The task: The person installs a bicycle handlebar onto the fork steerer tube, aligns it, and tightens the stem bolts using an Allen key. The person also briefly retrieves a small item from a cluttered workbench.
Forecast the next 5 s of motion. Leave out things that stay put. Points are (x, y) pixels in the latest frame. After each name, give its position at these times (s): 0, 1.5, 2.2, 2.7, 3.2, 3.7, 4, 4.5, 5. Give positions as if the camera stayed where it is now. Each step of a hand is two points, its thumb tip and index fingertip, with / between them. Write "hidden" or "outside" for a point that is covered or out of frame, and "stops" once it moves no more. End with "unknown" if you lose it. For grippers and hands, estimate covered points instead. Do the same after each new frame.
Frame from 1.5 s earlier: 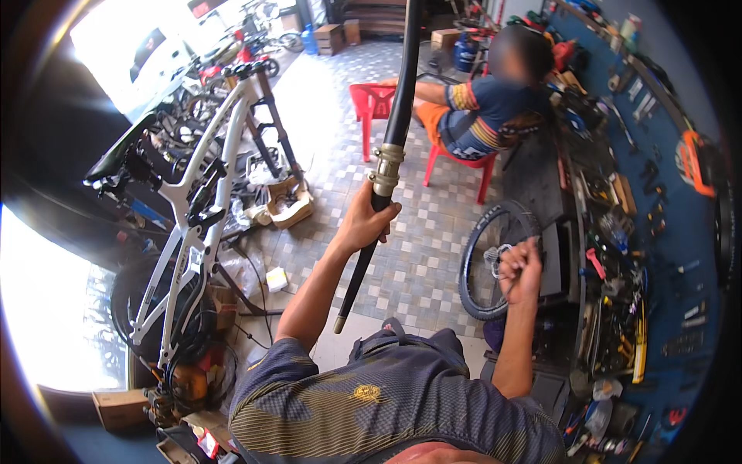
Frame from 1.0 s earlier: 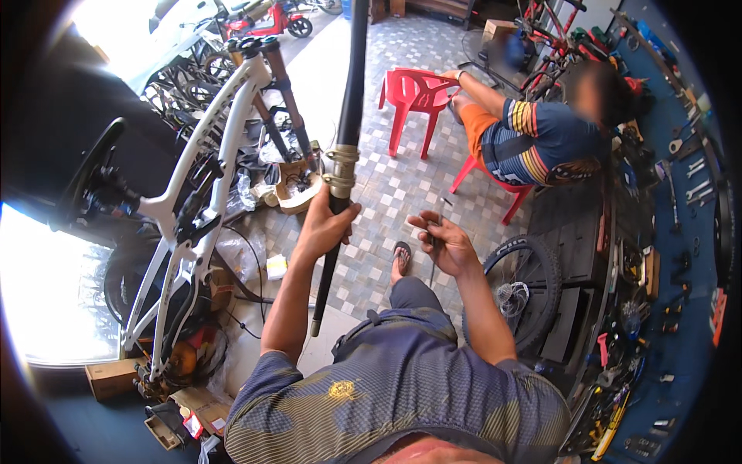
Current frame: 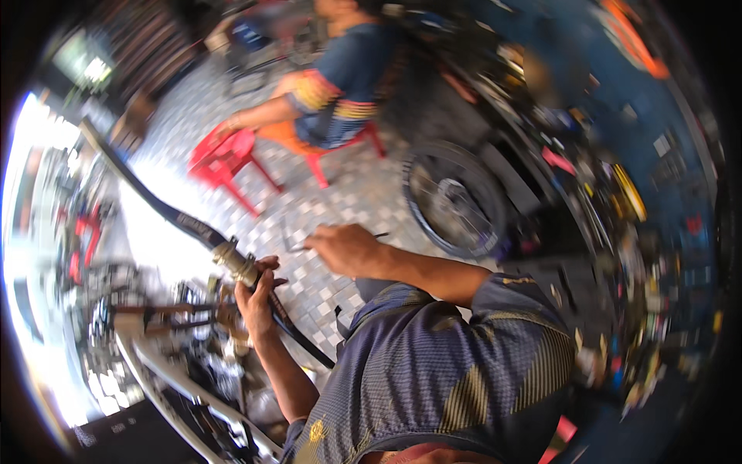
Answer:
black handlebar with gold stem: (235, 262) (604, 275) (608, 272) (579, 273) (575, 264) (538, 238) (528, 214) (560, 216) (589, 258)
black L-shaped Allen key: (311, 247) (625, 318) hidden hidden hidden hidden hidden hidden hidden
left hand: (268, 269)/(262, 263) (600, 300)/(598, 292) (606, 294)/(601, 289) (581, 294)/(574, 294) (579, 285)/(572, 285) (549, 258)/(542, 261) (538, 236)/(531, 239) (563, 238)/(558, 238) (592, 278)/(586, 279)
right hand: (322, 254)/(314, 248) (626, 321)/(621, 325) (620, 252)/(623, 252) (625, 282)/(625, 282) (634, 258)/(633, 250) (619, 216)/(614, 211) (607, 207)/(602, 210) (635, 258)/(636, 258) (621, 273)/(627, 268)

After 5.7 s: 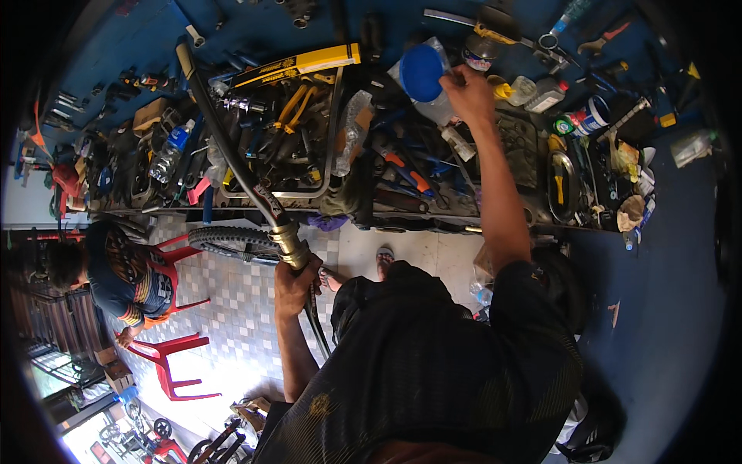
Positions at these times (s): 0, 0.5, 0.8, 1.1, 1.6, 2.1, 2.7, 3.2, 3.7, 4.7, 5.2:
black handlebar with gold stem: (291, 246) (294, 243) (299, 243) (305, 235) (305, 240) (308, 239) (306, 245) (305, 253) (271, 277) (195, 379) (168, 385)
blue round lid with clear plastic bag: (427, 80) (429, 100) (411, 129) (419, 140) stops
olive green rag: (350, 195) (350, 195) (350, 195) (350, 195) (343, 148) (377, 68) (384, 97) (384, 103) hidden hidden hidden
clear plastic packet with brown piece: (352, 131) (352, 131) (352, 131) (352, 131) (352, 131) (352, 131) (352, 131) (363, 134) (369, 125) (362, 141) (362, 141)
left hand: (317, 261)/(316, 262) (321, 261)/(319, 261) (327, 261)/(325, 261) (331, 256)/(328, 255) (329, 260)/(328, 260) (332, 261)/(330, 260) (333, 264)/(331, 265) (329, 271)/(326, 272) (292, 294)/(291, 289) (205, 378)/(207, 380) (173, 380)/(174, 382)
right hand: (442, 76)/(450, 73) (443, 95)/(453, 96) (418, 121)/(431, 110) (349, 199)/(353, 162) (353, 143)/(362, 128) (393, 70)/(412, 58) (399, 104)/(408, 83) (375, 141)/(374, 131) (375, 126)/(382, 105) (220, 337)/(215, 341) (173, 353)/(182, 354)

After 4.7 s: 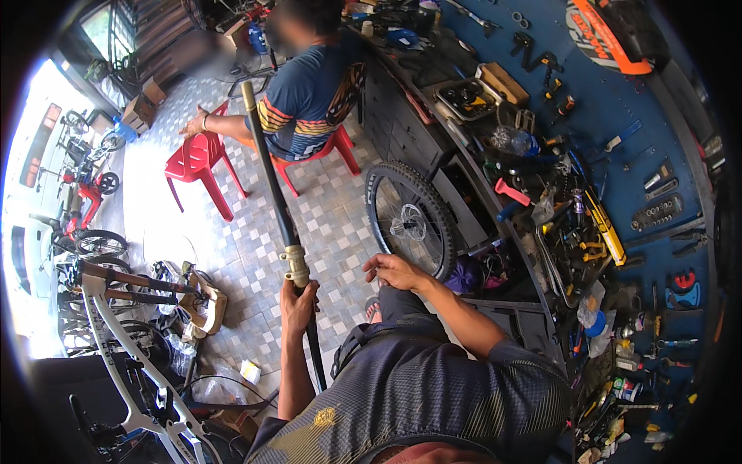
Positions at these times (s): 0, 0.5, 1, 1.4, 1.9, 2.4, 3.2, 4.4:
black handlebar with gold stem: (297, 266) (243, 221) (195, 141) (196, 101) (191, 115) (159, 175) (61, 263) (71, 271)
blue-handled hex wrench: hidden hidden hidden hidden hidden (429, 23) (80, 202) (73, 250)
left hand: (315, 281)/(308, 281) (261, 229)/(254, 230) (210, 147)/(206, 144) (210, 104)/(205, 103) (212, 120)/(204, 119) (177, 168)/(166, 169) (67, 260)/(69, 262) (70, 266)/(70, 284)
right hand: (376, 274)/(363, 269) (305, 217)/(307, 227) (373, 58)/(366, 61) (449, 62)/(452, 64) (448, 92)/(455, 88) (408, 22)/(406, 24) (79, 222)/(72, 216) (78, 262)/(68, 266)

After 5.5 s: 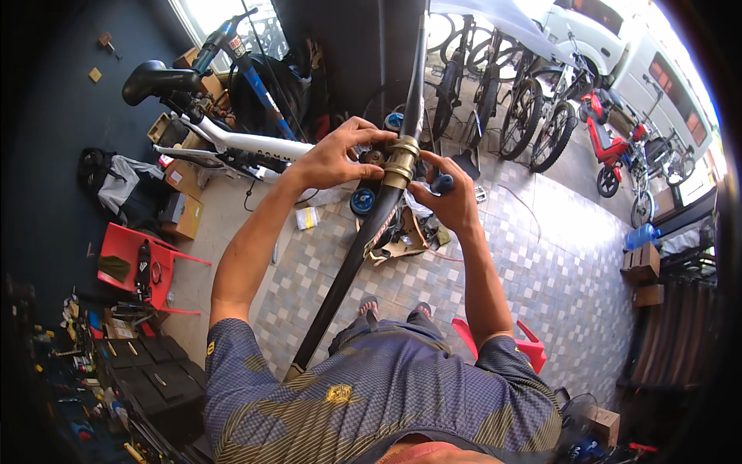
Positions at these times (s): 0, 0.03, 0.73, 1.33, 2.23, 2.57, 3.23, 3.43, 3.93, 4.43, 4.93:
black handlebar with gold stem: (401, 162) (400, 163) (413, 148) (427, 143) (428, 155) (420, 154) (441, 155) (441, 157) (489, 212) (481, 214) (474, 194)
blue-handled hex wrench: (442, 183) (441, 184) (455, 173) (466, 163) (460, 176) (454, 182) (379, 327) (366, 339) (370, 370) (372, 372) (473, 385)
left hand: (380, 180)/(393, 138) (380, 179)/(393, 138) (392, 164)/(403, 128) (407, 164)/(413, 125) (404, 171)/(418, 130) (403, 167)/(412, 134) (420, 144)/(444, 119) (430, 89)/(480, 138) (510, 152)/(513, 195) (486, 156)/(510, 200) (469, 163)/(488, 191)
right hand: (410, 190)/(421, 154) (410, 189)/(421, 153) (423, 178)/(433, 147) (439, 172)/(447, 144) (435, 181)/(444, 151) (433, 177)/(446, 168) (346, 300)/(358, 303) (337, 308)/(349, 307) (343, 345)/(356, 354) (349, 348)/(356, 356) (463, 353)/(464, 364)

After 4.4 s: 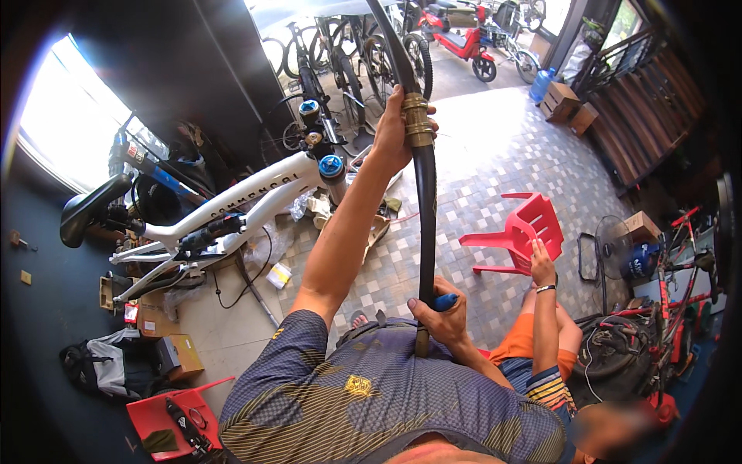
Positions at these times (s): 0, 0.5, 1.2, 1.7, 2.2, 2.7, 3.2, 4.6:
black handlebar with gold stem: (417, 119) (404, 107) (424, 210) (412, 212) (397, 226) (376, 234) (391, 204) (413, 233)
blue-handled hex wrench: (444, 302) (520, 235) (566, 95) (528, 53) (509, 49) (519, 55) (489, 133) (438, 229)
left hand: (391, 87)/(427, 105) (387, 86)/(410, 102) (450, 218)/(424, 186) (418, 198)/(419, 194) (398, 220)/(392, 219) (350, 230)/(384, 213) (407, 234)/(398, 215) (408, 278)/(414, 266)
right hand: (411, 300)/(421, 302) (491, 220)/(499, 227) (532, 64)/(534, 76) (477, 35)/(481, 33) (450, 32)/(455, 30) (461, 29)/(460, 26) (466, 119)/(453, 109) (418, 273)/(399, 212)

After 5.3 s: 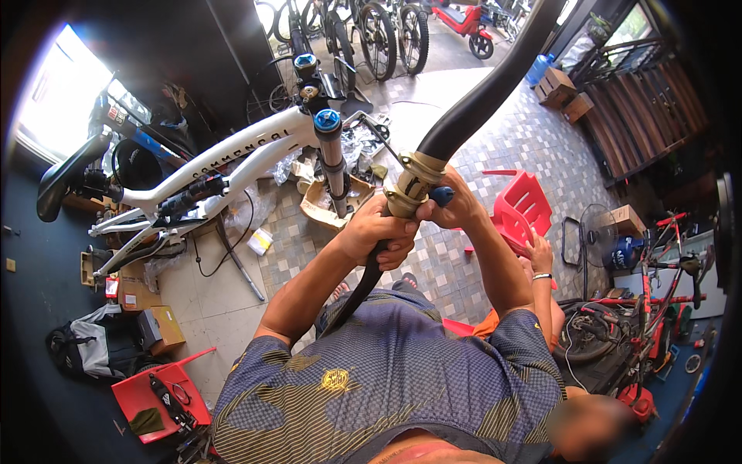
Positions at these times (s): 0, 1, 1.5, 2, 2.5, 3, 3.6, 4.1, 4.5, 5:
black handlebar with gold stem: (414, 184) (404, 133) (396, 98) (436, 106) (433, 82) (413, 71) (354, 71) (337, 76) stops
blue-handled hex wrench: (439, 195) (446, 162) (476, 192) (509, 174) (505, 174) (502, 203) (446, 222) (420, 234) (409, 242) (402, 245)
left hand: (415, 225)/(420, 217) (399, 167)/(407, 173) (376, 116)/(400, 141) (418, 118)/(436, 149) (422, 85)/(440, 109) (407, 67)/(409, 87) (384, 119)/(384, 109) (362, 129)/(369, 122) (294, 88)/(290, 79) (320, 90)/(318, 65)
right hand: (411, 219)/(400, 185) (412, 162)/(414, 144) (444, 180)/(448, 178) (477, 165)/(483, 155) (475, 172)/(479, 159) (459, 198)/(489, 169) (401, 212)/(417, 208) (376, 224)/(387, 216) (370, 238)/(377, 223) (367, 244)/(370, 230)

